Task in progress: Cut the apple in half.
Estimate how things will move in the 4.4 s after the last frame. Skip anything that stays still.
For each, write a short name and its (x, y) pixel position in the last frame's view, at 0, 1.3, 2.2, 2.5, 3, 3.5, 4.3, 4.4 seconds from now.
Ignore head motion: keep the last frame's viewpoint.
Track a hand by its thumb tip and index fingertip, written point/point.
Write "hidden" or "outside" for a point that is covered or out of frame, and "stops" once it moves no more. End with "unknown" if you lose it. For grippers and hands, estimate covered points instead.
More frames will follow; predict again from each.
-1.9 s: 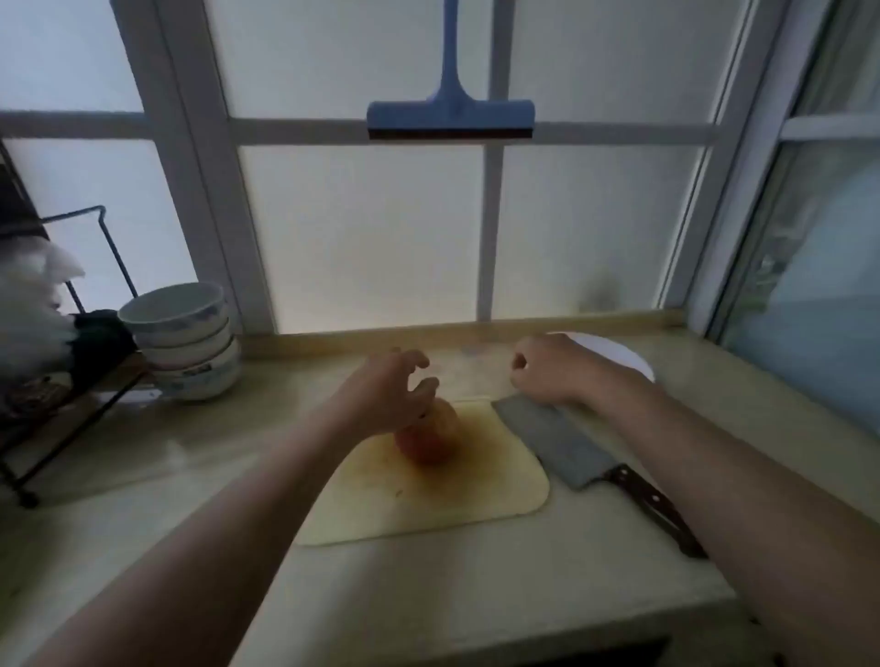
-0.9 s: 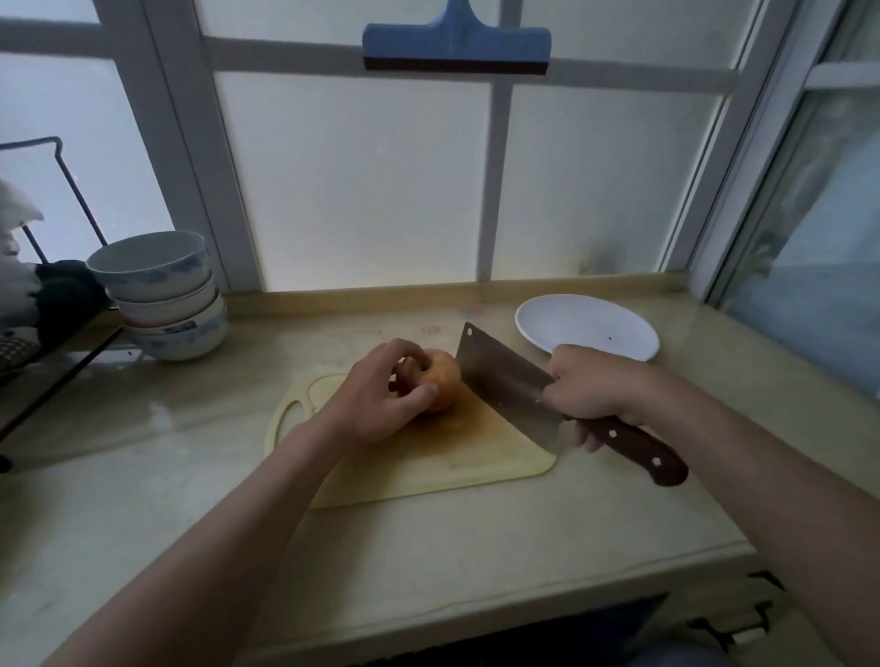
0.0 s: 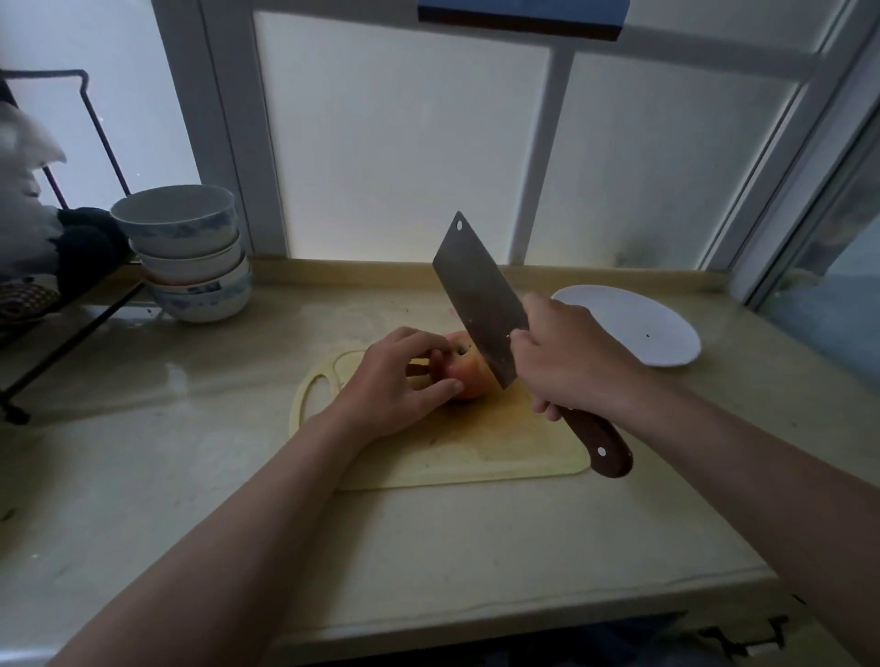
cleaver with brown wooden handle: (512, 337) (522, 403) (511, 382) (527, 387) (508, 385) (513, 375) (505, 374) (501, 377)
whole red apple: (462, 366) (456, 366) (458, 365) (460, 368) (458, 369) (461, 365) (446, 357) (445, 362)
left hand: (457, 383)/(454, 346) (453, 381)/(448, 349) (462, 375)/(454, 333) (462, 376)/(458, 331) (461, 381)/(452, 325) (466, 377)/(452, 324) (451, 365)/(440, 322) (452, 368)/(439, 323)
right hand: (515, 323)/(515, 329) (538, 392)/(526, 388) (517, 373)/(508, 364) (536, 388)/(519, 370) (521, 395)/(477, 293) (519, 376)/(467, 281) (510, 375)/(471, 278) (511, 390)/(473, 288)

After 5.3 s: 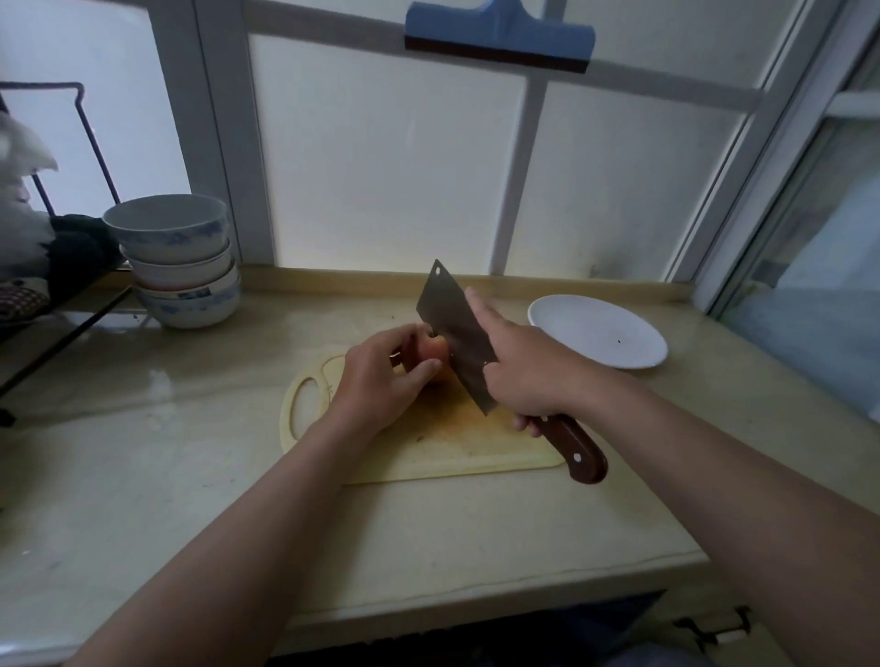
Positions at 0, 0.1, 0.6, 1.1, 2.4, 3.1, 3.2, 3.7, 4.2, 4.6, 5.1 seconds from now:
cleaver with brown wooden handle: (488, 367) (488, 367) (478, 355) (494, 367) (474, 373) (461, 350) (468, 359) (477, 362) (470, 366) (473, 374) (469, 378)
left hand: (438, 362)/(424, 321) (443, 364)/(421, 320) (435, 360)/(413, 323) (444, 370)/(428, 324) (442, 360)/(417, 327) (438, 360)/(407, 330) (449, 372)/(421, 335) (453, 378)/(429, 335) (450, 378)/(424, 336) (452, 375)/(429, 335) (454, 384)/(429, 339)
right hand: (496, 369)/(463, 282) (495, 370)/(464, 282) (484, 355)/(440, 272) (499, 372)/(463, 281) (486, 385)/(477, 351) (466, 355)/(454, 337) (467, 355)/(458, 341) (478, 361)/(461, 342) (473, 369)/(450, 342) (480, 380)/(468, 365) (480, 380)/(460, 363)

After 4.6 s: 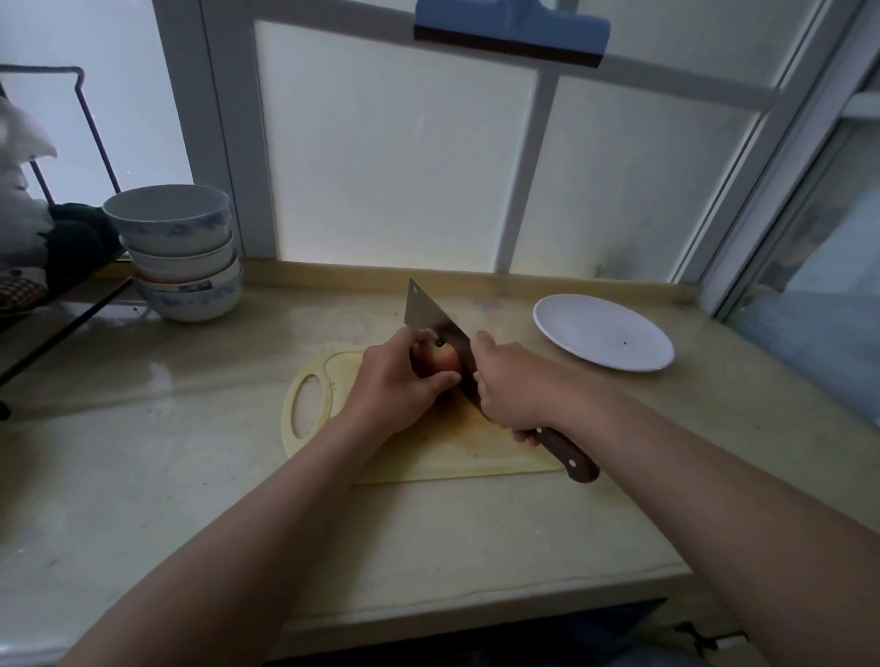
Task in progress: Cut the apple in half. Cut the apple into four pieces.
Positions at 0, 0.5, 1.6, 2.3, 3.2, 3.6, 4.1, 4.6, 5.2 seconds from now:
cleaver with brown wooden handle: (478, 374) (474, 378) (497, 372) (480, 389) (582, 363) (562, 388) (565, 398) (540, 402) (531, 399)
red apple half: hidden hidden (384, 348) (346, 354) (341, 350) stops
red apple half: hidden hidden hidden (528, 345) (528, 345) (536, 345) (522, 355) (502, 360) (483, 355)
left hand: (457, 374)/(434, 334) (459, 383)/(434, 337) (396, 377)/(376, 317) (367, 378)/(330, 323) (435, 325)/(427, 281) (480, 355)/(466, 318) (504, 376)/(472, 314) (482, 379)/(461, 317) (476, 365)/(458, 315)
right hand: (486, 381)/(474, 365) (485, 381)/(465, 363) (499, 357)/(487, 343) (481, 370)/(478, 370) (595, 355)/(581, 348) (575, 397)/(563, 382) (580, 407)/(558, 378) (554, 406)/(533, 388) (545, 409)/(523, 382)

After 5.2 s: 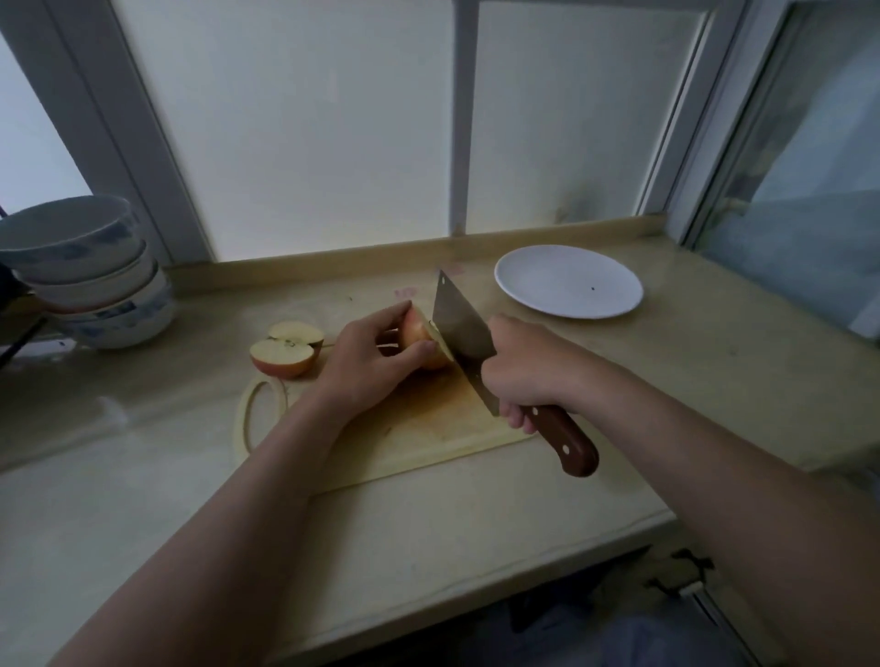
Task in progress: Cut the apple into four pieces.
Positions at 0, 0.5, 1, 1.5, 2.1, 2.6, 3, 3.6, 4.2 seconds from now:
cleaver with brown wooden handle: (494, 370) (490, 366) (494, 346) (489, 340) (482, 347) (481, 350) (511, 377) (492, 368) (473, 363)
red apple half: (425, 338) (436, 329) (433, 334) (425, 337) (424, 336) (424, 334) (419, 339) (411, 341) (406, 343)
left hand: (433, 344)/(408, 293) (424, 325)/(408, 298) (426, 340)/(403, 290) (413, 324)/(404, 297) (412, 340)/(398, 294) stops
right hand: (509, 379)/(484, 353) (506, 369)/(477, 355) (505, 341)/(487, 336) (502, 337)/(482, 328) (495, 347)/(477, 340) (493, 351)/(480, 346) (522, 379)/(472, 275) (501, 369)/(446, 267) (480, 365)/(438, 271)

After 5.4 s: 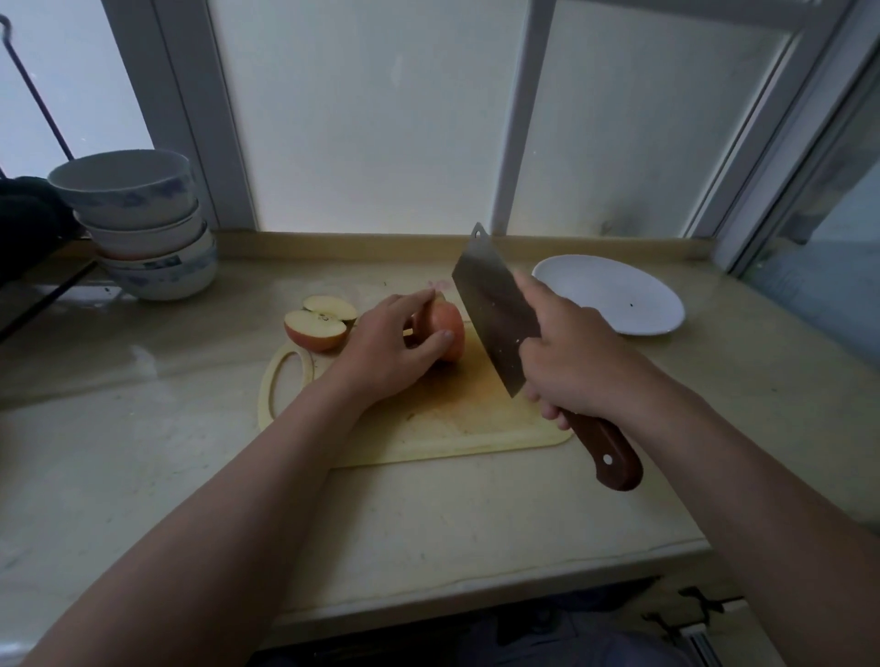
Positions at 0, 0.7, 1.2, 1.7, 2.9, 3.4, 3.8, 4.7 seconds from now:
cleaver with brown wooden handle: (524, 349) (519, 343) (519, 346) (522, 349) (520, 367) (511, 377) (507, 392) (518, 351)
left hand: (449, 333)/(432, 283) (448, 334)/(447, 296) stops
right hand: (528, 347)/(506, 254) (526, 337)/(503, 246) (530, 339)/(506, 247) (530, 340)/(509, 247) (526, 368)/(494, 269) (518, 375)/(484, 278) (514, 388)/(483, 296) (523, 342)/(501, 248)

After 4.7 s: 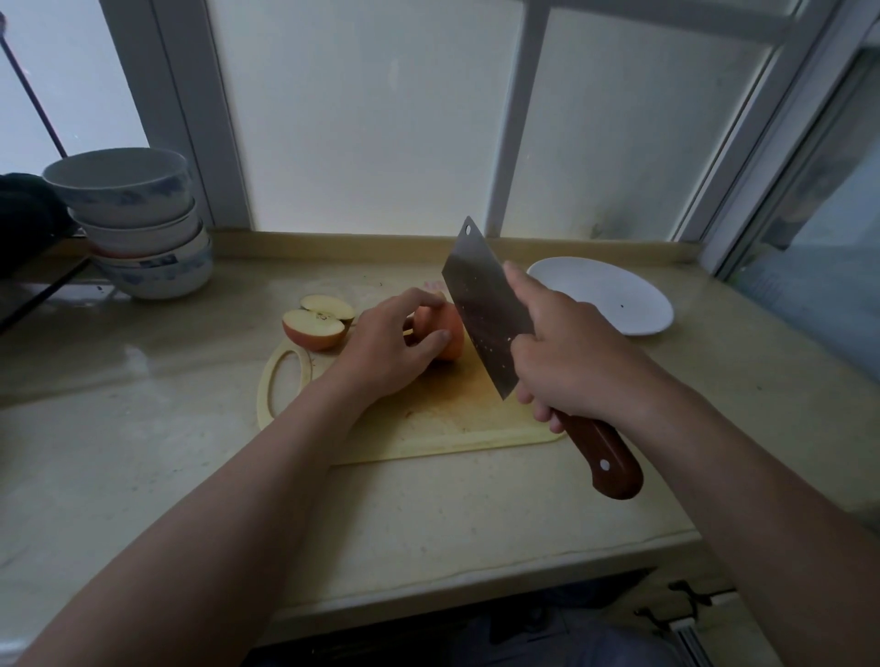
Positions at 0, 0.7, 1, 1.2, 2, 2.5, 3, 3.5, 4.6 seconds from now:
cleaver with brown wooden handle: (516, 349) (518, 352) (519, 357) (525, 373) (510, 367) (494, 361) (490, 368) (486, 373) (544, 380)
left hand: (448, 332)/(443, 297) (448, 332)/(443, 297) (449, 332)/(442, 296) (448, 331)/(442, 297) (449, 332)/(443, 298) (449, 331)/(444, 300) (449, 331)/(444, 301) (446, 333)/(443, 302) (441, 340)/(419, 283)
right hand: (520, 340)/(499, 248) (523, 341)/(499, 248) (521, 350)/(497, 253) (525, 366)/(499, 264) (511, 365)/(486, 264) (503, 363)/(475, 265) (498, 373)/(470, 271) (495, 370)/(465, 284) (555, 376)/(547, 319)

